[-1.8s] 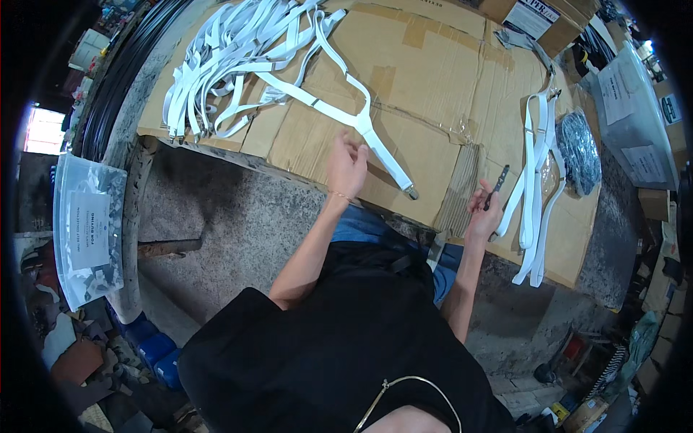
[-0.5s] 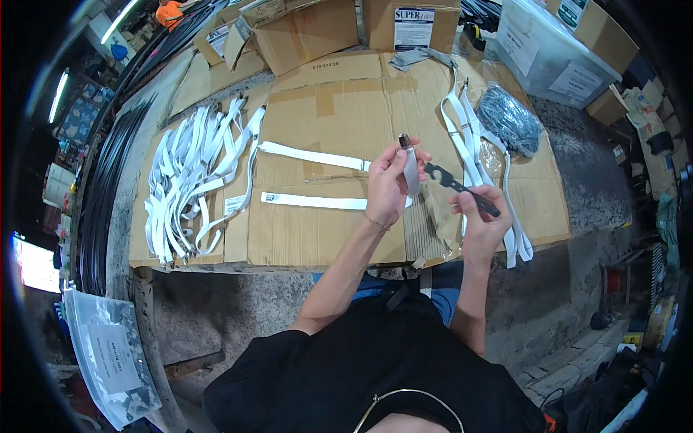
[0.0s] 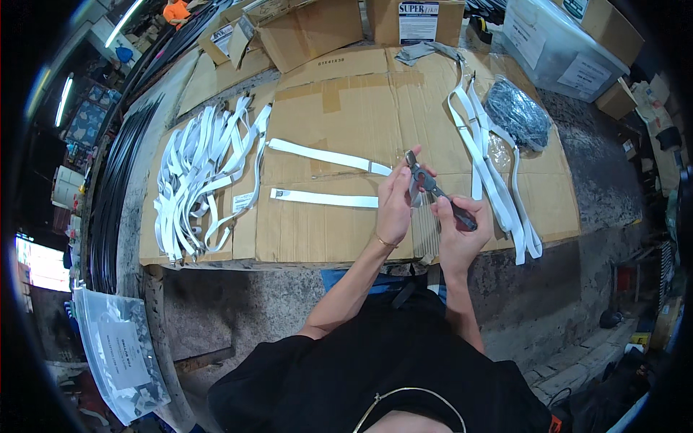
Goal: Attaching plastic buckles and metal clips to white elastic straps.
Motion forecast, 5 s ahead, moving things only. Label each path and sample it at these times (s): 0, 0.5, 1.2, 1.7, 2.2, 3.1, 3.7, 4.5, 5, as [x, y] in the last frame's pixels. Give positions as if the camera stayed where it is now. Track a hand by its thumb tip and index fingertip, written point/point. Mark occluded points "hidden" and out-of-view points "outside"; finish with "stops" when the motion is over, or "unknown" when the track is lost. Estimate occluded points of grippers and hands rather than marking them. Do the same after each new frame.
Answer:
white Y-shaped suspenders: [376, 168] [377, 168] [384, 177] [380, 180] [380, 181] [375, 190] [375, 194] [380, 195] [383, 194]
black plastic hanger tab: [436, 192] [441, 201] [429, 198] [425, 200] [447, 194] [454, 210] [452, 213] [455, 226] [460, 227]
left hand: [405, 168]/[419, 150] [411, 186]/[418, 169] [423, 192]/[440, 198] [417, 200]/[436, 207] [436, 227]/[443, 208] [433, 230]/[445, 236] [433, 223]/[447, 223] [446, 241]/[437, 235] [442, 220]/[439, 199]
right hand: [445, 201]/[456, 203] [449, 209]/[461, 208] [432, 252]/[453, 177] [427, 251]/[420, 171] [425, 216]/[456, 160] [450, 230]/[460, 191] [445, 234]/[455, 198] [446, 230]/[453, 221] [449, 227]/[460, 220]

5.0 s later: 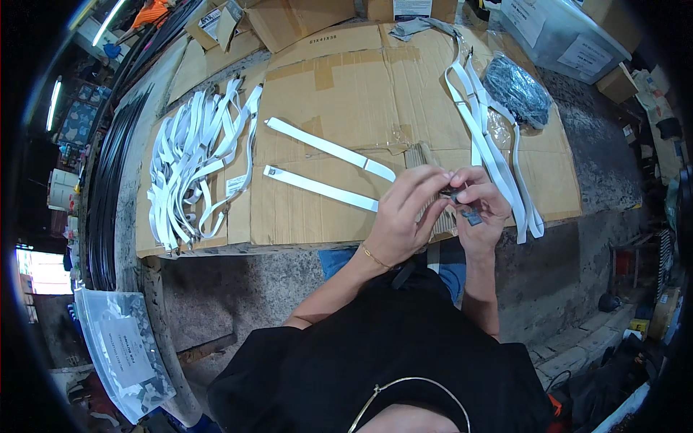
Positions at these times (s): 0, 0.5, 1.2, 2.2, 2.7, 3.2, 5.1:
white Y-shaped suspenders: [379, 170] [375, 172] [377, 171] [382, 183] [385, 184] [394, 190] [435, 107]
black plastic hanger tab: [461, 204] [464, 206] [488, 172] [476, 161] [470, 160] [533, 131] [465, 17]
left hand: [442, 197]/[439, 174] [445, 210]/[448, 193] [441, 197]/[442, 191] [448, 195]/[447, 192] [445, 193]/[441, 190] [455, 217]/[450, 210] [432, 176]/[410, 150]
right hand: [450, 204]/[461, 197] [452, 208]/[463, 197] [485, 177]/[492, 163] [470, 176]/[478, 171] [464, 176]/[472, 171] [523, 144]/[533, 127] [446, 14]/[452, 11]

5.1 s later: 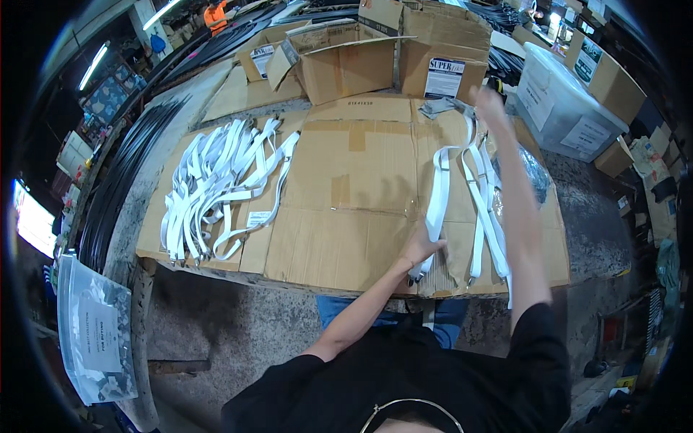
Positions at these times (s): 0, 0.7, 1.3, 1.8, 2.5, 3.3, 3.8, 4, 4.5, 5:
white Y-shaped suspenders: [441, 184] [434, 193] [425, 184] [428, 173] [429, 176] [432, 173] [423, 175] stops
black plastic hanger tab: [476, 104] [440, 107] stops
white Y-shaped suspenders: hidden hidden hidden hidden hidden [275, 192] [275, 192] [275, 192] [270, 185] [294, 214]
black plastic hanger tab: hidden hidden hidden hidden hidden [533, 256] [417, 321] [410, 327] [429, 295] [427, 298]
left hand: [433, 244]/[416, 220] [410, 261]/[408, 248] [418, 268]/[414, 245] [412, 263]/[411, 253] [415, 264]/[411, 257] [418, 266]/[414, 257] [384, 255]/[377, 245] [332, 241]/[328, 236] [280, 185]/[272, 179] [320, 200]/[319, 201]
right hand: [461, 101]/[466, 97] [438, 197]/[444, 194] [415, 154]/[415, 148] [406, 151]/[409, 143] [514, 197]/[515, 200] [544, 246]/[544, 245] [420, 298]/[416, 298] [411, 316]/[406, 316] [432, 280]/[428, 279] [428, 279]/[425, 279]

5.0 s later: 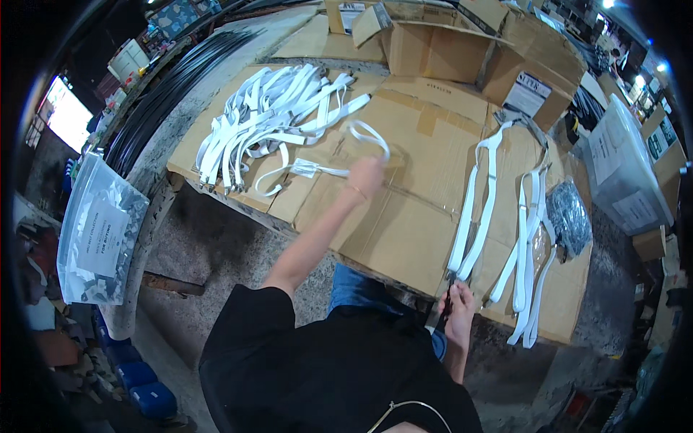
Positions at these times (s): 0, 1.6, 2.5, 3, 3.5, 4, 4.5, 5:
white Y-shaped suspenders: [349, 171] [401, 200] [380, 214] [366, 223] [372, 222] [372, 223] [374, 224] [381, 227]
black plastic hanger tab: [447, 303] [432, 268] [462, 281] [460, 246] [445, 245] [448, 241] [438, 245] [455, 244]
left hand: [378, 167]/[377, 167] [407, 230]/[410, 225] [446, 236]/[442, 236] [428, 215]/[449, 220] [441, 230]/[450, 217] [440, 239]/[451, 244] [438, 230]/[447, 247] [447, 238]/[455, 256]
right hand: [456, 286]/[452, 284] [417, 270]/[417, 264] [468, 269]/[455, 269] [469, 257]/[470, 258] [453, 254]/[454, 258] [451, 259]/[456, 258] [430, 284]/[464, 243] [431, 272]/[468, 228]

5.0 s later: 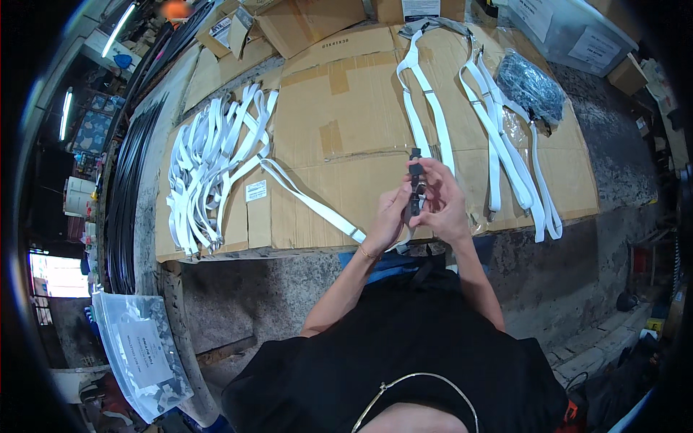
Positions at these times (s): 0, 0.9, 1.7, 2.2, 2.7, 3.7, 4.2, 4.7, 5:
white Y-shaped suspenders: [325, 212] [326, 214] [324, 218] [327, 218] [328, 221] [388, 220] [492, 25] [381, 32] [397, 79]
black plastic hanger tab: [416, 183] [436, 191] [438, 202] [431, 198] [455, 204] [465, 163] hidden outside [403, 12]
left hand: [404, 182]/[426, 193] [420, 203]/[424, 220] [425, 222]/[431, 224] [434, 207]/[431, 196] [435, 206]/[440, 195] [444, 238]/[450, 200] [413, 257]/[418, 250] [418, 192]/[422, 200] [411, 180]/[390, 164]
right hand: [405, 224]/[420, 160] [428, 210]/[436, 179] [426, 213]/[427, 201] [434, 200]/[441, 190] [444, 209]/[449, 195] [463, 164]/[463, 150] unknown

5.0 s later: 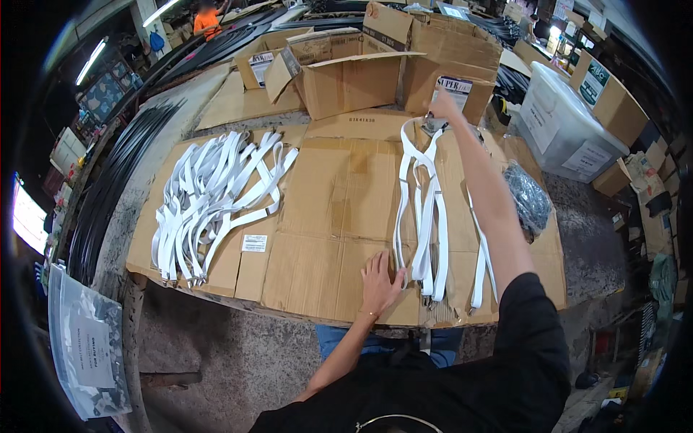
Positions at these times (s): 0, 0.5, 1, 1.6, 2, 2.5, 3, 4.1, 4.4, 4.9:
white Y-shaped suspenders: [414, 179] [405, 193] stops
black plastic hanger tab: [432, 114] [431, 133] [431, 133] [431, 133] [431, 133] [431, 133] [431, 133] hidden hidden hidden
white Y-shaped suspenders: [254, 214] [254, 214] [235, 224] [256, 201] [293, 214] [324, 228] [348, 235] [369, 279] [377, 282] [376, 283]
black plastic hanger tab: hidden hidden [522, 224] [544, 243] [531, 262] [421, 288] [420, 294] [411, 330] [419, 336] [412, 335]
left hand: [404, 272]/[388, 254] [403, 272]/[395, 262] [227, 257]/[218, 251] [249, 220]/[247, 211] [341, 233]/[335, 233] [384, 246]/[388, 246] [398, 269]/[396, 252] [401, 318]/[405, 305] [405, 332]/[414, 320] [403, 326]/[408, 315]
right hand: [425, 102]/[435, 91] [510, 215]/[510, 213] [518, 227]/[523, 225] [548, 250]/[547, 251] [522, 277]/[521, 273] [438, 305]/[436, 294] [432, 314]/[428, 300] [412, 329]/[418, 317] [422, 327]/[424, 317] [421, 366]/[426, 335]

